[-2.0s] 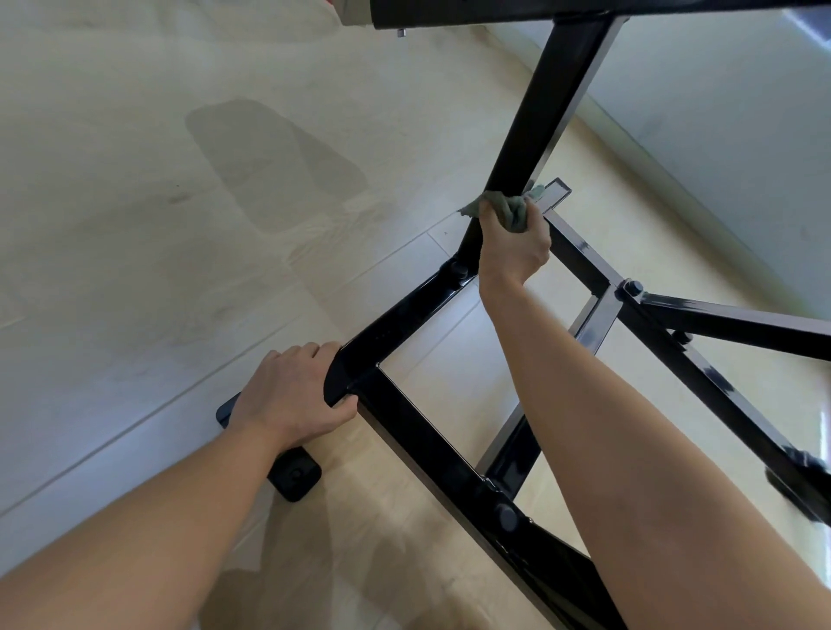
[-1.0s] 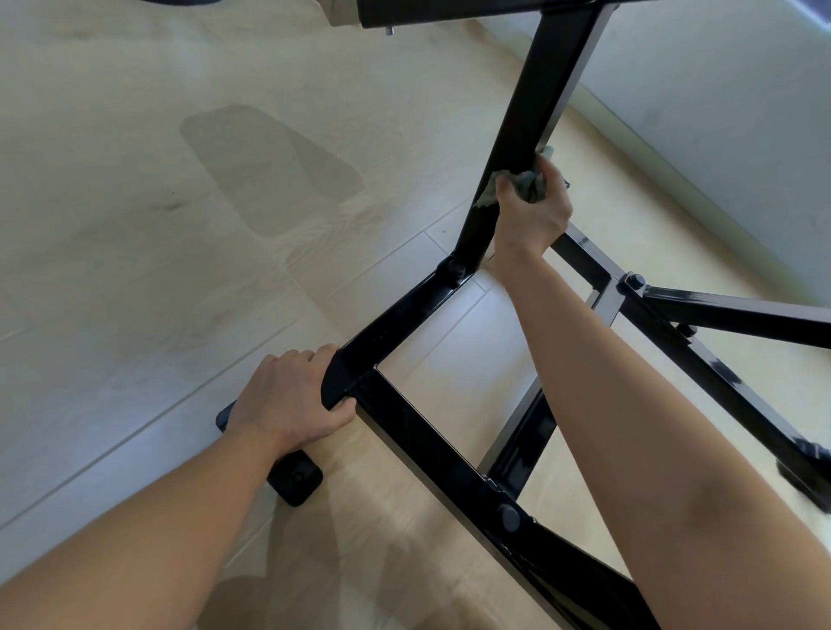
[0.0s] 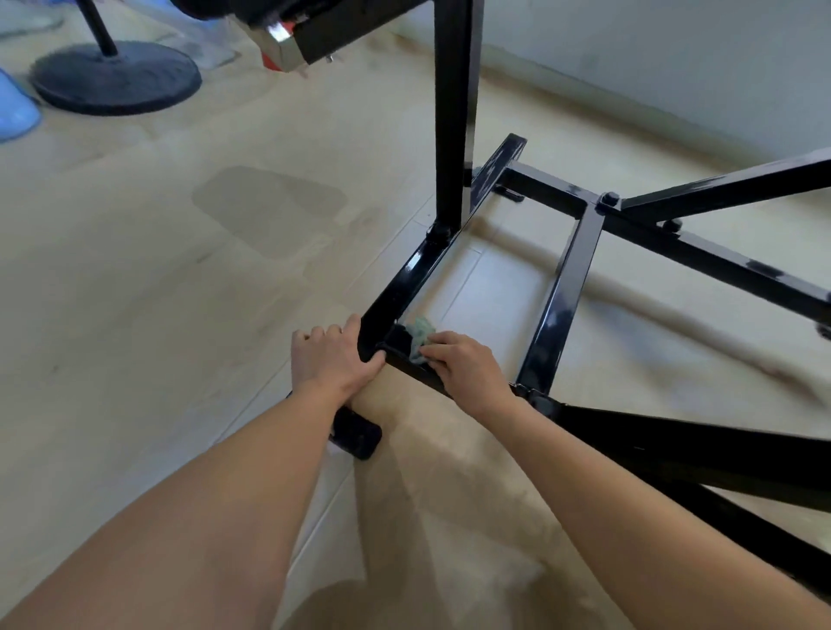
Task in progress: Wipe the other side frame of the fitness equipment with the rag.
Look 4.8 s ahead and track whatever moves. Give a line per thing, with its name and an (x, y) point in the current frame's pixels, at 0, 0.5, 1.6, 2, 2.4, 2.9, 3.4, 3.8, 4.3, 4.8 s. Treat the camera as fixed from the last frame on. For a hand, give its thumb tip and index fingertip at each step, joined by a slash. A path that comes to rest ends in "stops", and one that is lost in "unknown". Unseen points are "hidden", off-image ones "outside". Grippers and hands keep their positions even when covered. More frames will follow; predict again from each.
gray-green rag: (418, 339) (420, 277) (421, 243) (386, 289) (410, 267) (409, 268) (434, 348) (496, 426) outside outside
left hand: (385, 348)/(353, 323) (369, 370)/(348, 327) (364, 367)/(351, 325) (364, 367)/(348, 323) (365, 367)/(347, 324) (365, 368)/(351, 326) (368, 369)/(344, 323) (388, 394)/(382, 370) (727, 458)/(725, 444) unknown
right hand: (434, 360)/(421, 351) (432, 295)/(431, 263) (430, 239)/(424, 229) (404, 306)/(388, 287) (410, 288)/(409, 275) (425, 287)/(410, 273) (458, 358)/(435, 348) (508, 425)/(514, 417) outside outside

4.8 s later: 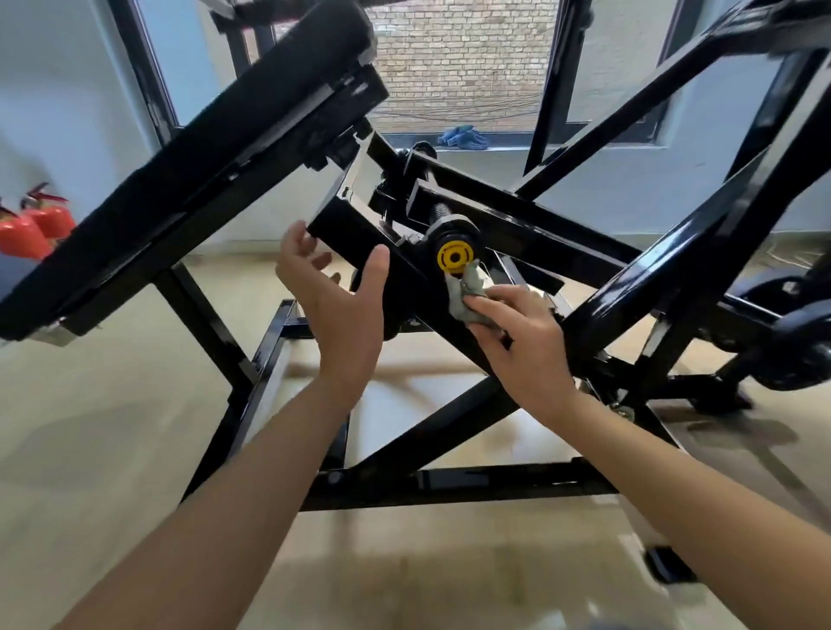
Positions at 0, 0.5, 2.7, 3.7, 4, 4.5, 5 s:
gray-green rag: (469, 297) (471, 327) hidden hidden outside outside outside
left hand: (379, 249)/(317, 224) (356, 227)/(333, 201) (323, 238)/(323, 228) unknown
right hand: (480, 322)/(475, 297) (489, 346)/(480, 338) (353, 208)/(350, 208) unknown

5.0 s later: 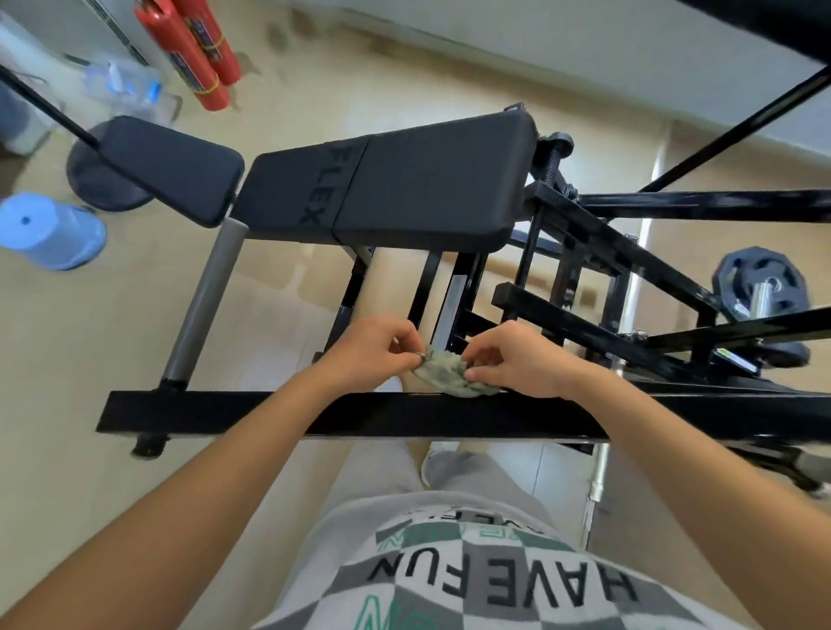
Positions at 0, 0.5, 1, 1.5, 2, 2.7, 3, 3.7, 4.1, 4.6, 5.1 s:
gray-green rag: (449, 373) (452, 303) (454, 310) (461, 285) (457, 294) (445, 349) (436, 317) (301, 340) (157, 415) (111, 405) (160, 392)
left hand: (420, 357)/(422, 356) (422, 290)/(421, 289) (449, 313)/(443, 310) (455, 292)/(450, 285) (449, 311)/(445, 301) (438, 363)/(434, 360) (421, 317)/(413, 315) (269, 312)/(259, 311) (123, 423)/(106, 422) (94, 404)/(84, 400) (131, 407)/(139, 390)
right hand: (464, 374)/(459, 364) (476, 307)/(476, 299) (453, 323)/(460, 319) (468, 289)/(476, 281) (459, 308)/(464, 303) (451, 354)/(457, 350) (443, 317)/(458, 322) (321, 339)/(320, 334) (203, 418)/(194, 405) (131, 418)/(130, 404) (164, 414)/(163, 404)

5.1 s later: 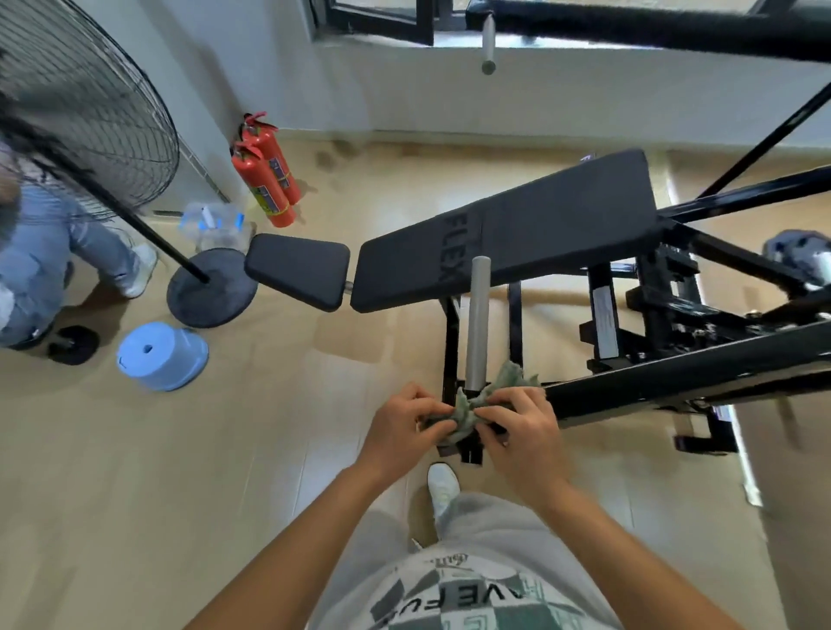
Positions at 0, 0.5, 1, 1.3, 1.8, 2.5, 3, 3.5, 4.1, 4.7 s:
gray-green rag: (473, 405) (464, 398) (513, 417) (576, 410) (706, 391) outside outside outside outside outside
left hand: (453, 423)/(450, 409) (434, 406)/(442, 399) (493, 422)/(502, 410) (557, 405)/(568, 399) (699, 393)/(705, 386) outside outside outside outside outside
right hand: (480, 424)/(481, 414) (454, 423)/(457, 418) (507, 436)/(520, 425) (563, 427)/(583, 416) (688, 408)/(703, 396) outside outside outside outside outside

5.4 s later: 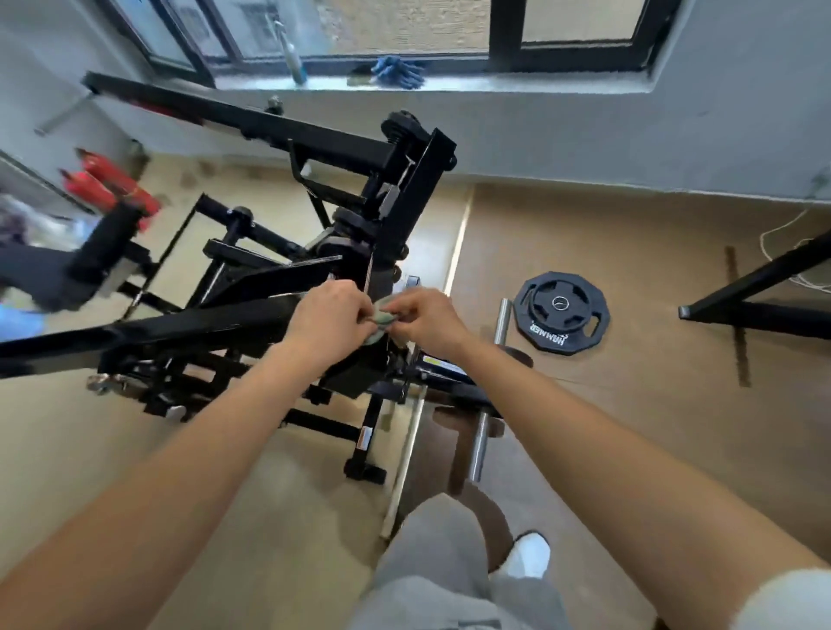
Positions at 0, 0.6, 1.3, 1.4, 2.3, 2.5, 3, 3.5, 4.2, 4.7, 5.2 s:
gray-green rag: (380, 321) (391, 260) (434, 156) (437, 149) (439, 137) (410, 104) (335, 142) (292, 123) (226, 110) (169, 91) (129, 79)
left hand: (376, 319)/(372, 309) (387, 258)/(382, 249) (428, 159)/(421, 150) (430, 150)/(424, 146) (436, 125)/(430, 127) (405, 89)/(399, 89) (324, 128)/(319, 135) (288, 114)/(284, 123) (214, 98)/(209, 106) (161, 86)/(152, 93) (126, 77)/(119, 83)
right hand: (394, 329)/(382, 314) (394, 270)/(392, 264) (449, 154)/(445, 147) (452, 145)/(445, 138) (434, 142)/(426, 138) (413, 111)/(406, 105) (329, 127)/(320, 131) (271, 104)/(269, 117) (221, 100)/(214, 104) (164, 82)/(157, 78) (130, 73)/(122, 75)

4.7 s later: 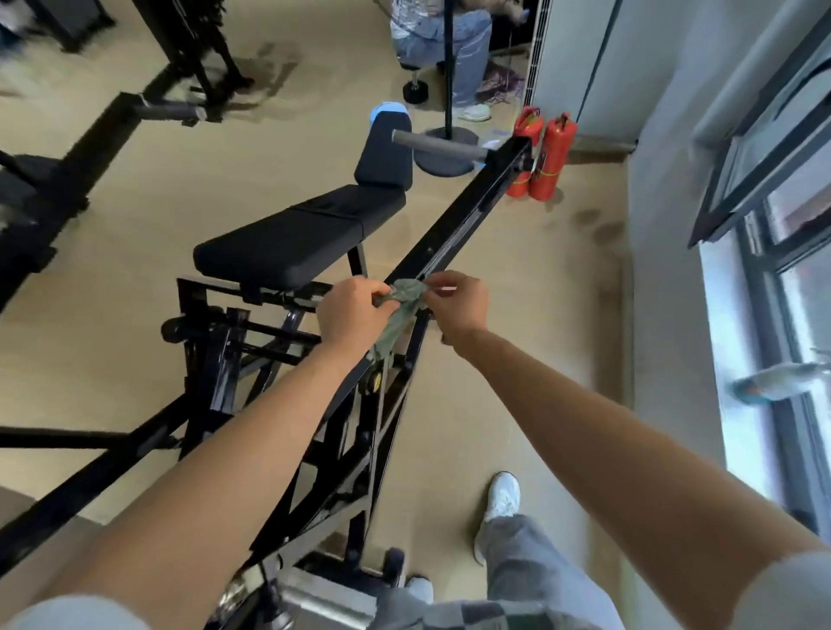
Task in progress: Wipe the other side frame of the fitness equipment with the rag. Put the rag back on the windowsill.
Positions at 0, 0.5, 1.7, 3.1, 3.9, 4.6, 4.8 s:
gray-green rag: (401, 308) (472, 218) (512, 153) (417, 277) (509, 167) (619, 153) (668, 179)
left hand: (398, 298)/(388, 287) (466, 217)/(456, 210) (514, 154)/(506, 156) (422, 286)/(407, 297) (510, 174)/(511, 173) (628, 154)/(641, 147) (690, 178)/(693, 178)
right hand: (427, 292)/(426, 283) (490, 214)/(487, 204) (519, 153)/(505, 146) (406, 263)/(385, 275) (498, 160)/(490, 168) (595, 166)/(601, 164) (639, 193)/(642, 192)

